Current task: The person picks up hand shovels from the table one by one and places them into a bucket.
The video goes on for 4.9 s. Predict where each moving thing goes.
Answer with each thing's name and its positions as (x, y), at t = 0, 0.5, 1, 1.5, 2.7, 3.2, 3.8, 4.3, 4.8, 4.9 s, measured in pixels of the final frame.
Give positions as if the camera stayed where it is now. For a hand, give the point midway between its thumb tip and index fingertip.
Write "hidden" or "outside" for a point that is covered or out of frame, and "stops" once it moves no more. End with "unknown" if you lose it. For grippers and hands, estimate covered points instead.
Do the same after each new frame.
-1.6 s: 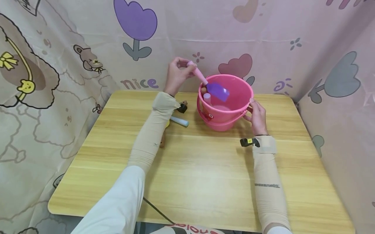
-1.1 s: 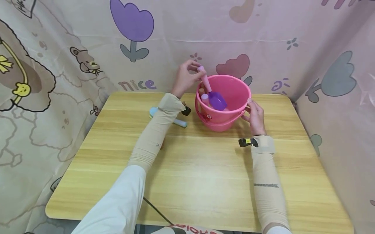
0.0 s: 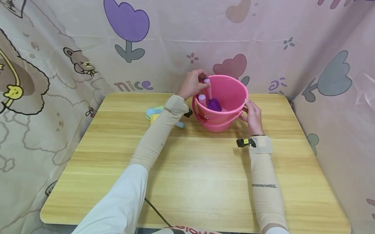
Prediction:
yellow shovel with wooden handle: (154, 120) (154, 120) (154, 120) (154, 120) (154, 120) (154, 120) (147, 134) stops
left hand: (206, 80) (205, 79) (201, 79) (186, 88) (140, 109) (145, 116) (151, 135) (152, 137) (146, 136) (144, 136)

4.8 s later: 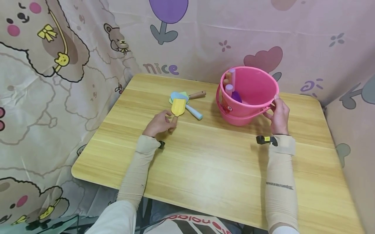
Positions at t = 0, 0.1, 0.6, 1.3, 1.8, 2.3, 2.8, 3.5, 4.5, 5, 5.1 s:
yellow shovel with wooden handle: (176, 115) (175, 115) (170, 112) (165, 107) (166, 103) (166, 101) (166, 100) (166, 98) (174, 90) (181, 85) (183, 82)
left hand: (169, 120) (167, 119) (158, 115) (149, 106) (146, 98) (146, 96) (145, 94) (145, 91) (152, 81) (157, 75) (160, 72)

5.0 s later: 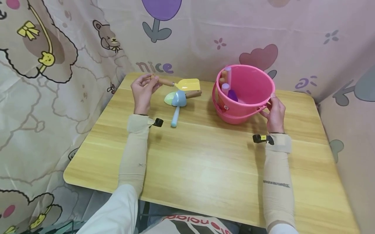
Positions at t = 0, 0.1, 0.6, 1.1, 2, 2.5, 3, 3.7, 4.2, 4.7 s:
yellow shovel with wooden handle: (176, 85) (179, 82) (193, 73) (203, 72) (225, 75) (233, 82) (235, 90) (233, 95) (231, 95) (230, 89)
left hand: (151, 74) (153, 71) (167, 61) (178, 60) (207, 58) (224, 61) (232, 72) (234, 84) (234, 88) (233, 88)

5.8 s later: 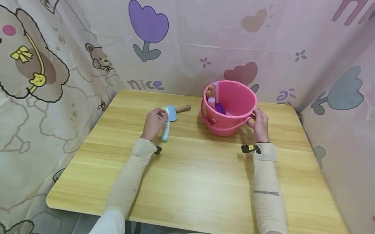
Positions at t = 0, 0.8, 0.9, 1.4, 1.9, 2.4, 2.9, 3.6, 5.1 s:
light blue shovel: (169, 122) (169, 121) (169, 121) (168, 122) (165, 121) (159, 118) (158, 114) (156, 112) (171, 94)
left hand: (163, 113) (164, 128) (164, 129) (160, 131) (152, 129) (144, 121) (139, 115) (135, 110) (146, 88)

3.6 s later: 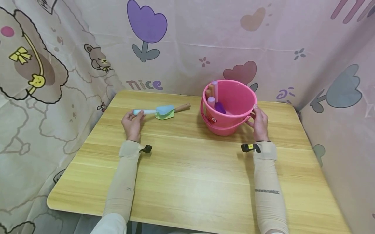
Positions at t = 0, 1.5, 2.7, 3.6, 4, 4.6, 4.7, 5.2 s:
light blue shovel: (155, 112) (170, 94) (203, 85) (218, 96) (220, 101) (218, 105) stops
left hand: (135, 110) (146, 88) (179, 74) (205, 81) (214, 87) (217, 95) (217, 95) (216, 100)

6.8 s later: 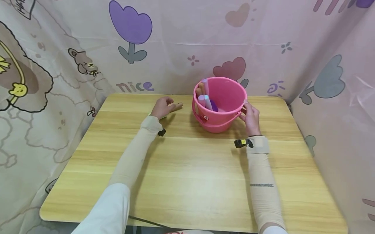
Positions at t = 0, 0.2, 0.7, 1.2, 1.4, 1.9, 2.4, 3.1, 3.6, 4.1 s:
green shovel with wooden handle: (168, 109) (168, 109) (168, 108) (168, 110) (165, 114) (160, 117) (155, 121) (152, 128) (152, 126) (153, 112)
left hand: (172, 103) (174, 103) (175, 104) (171, 104) (167, 105) (157, 105) (149, 109) (140, 116) (139, 117) (137, 105)

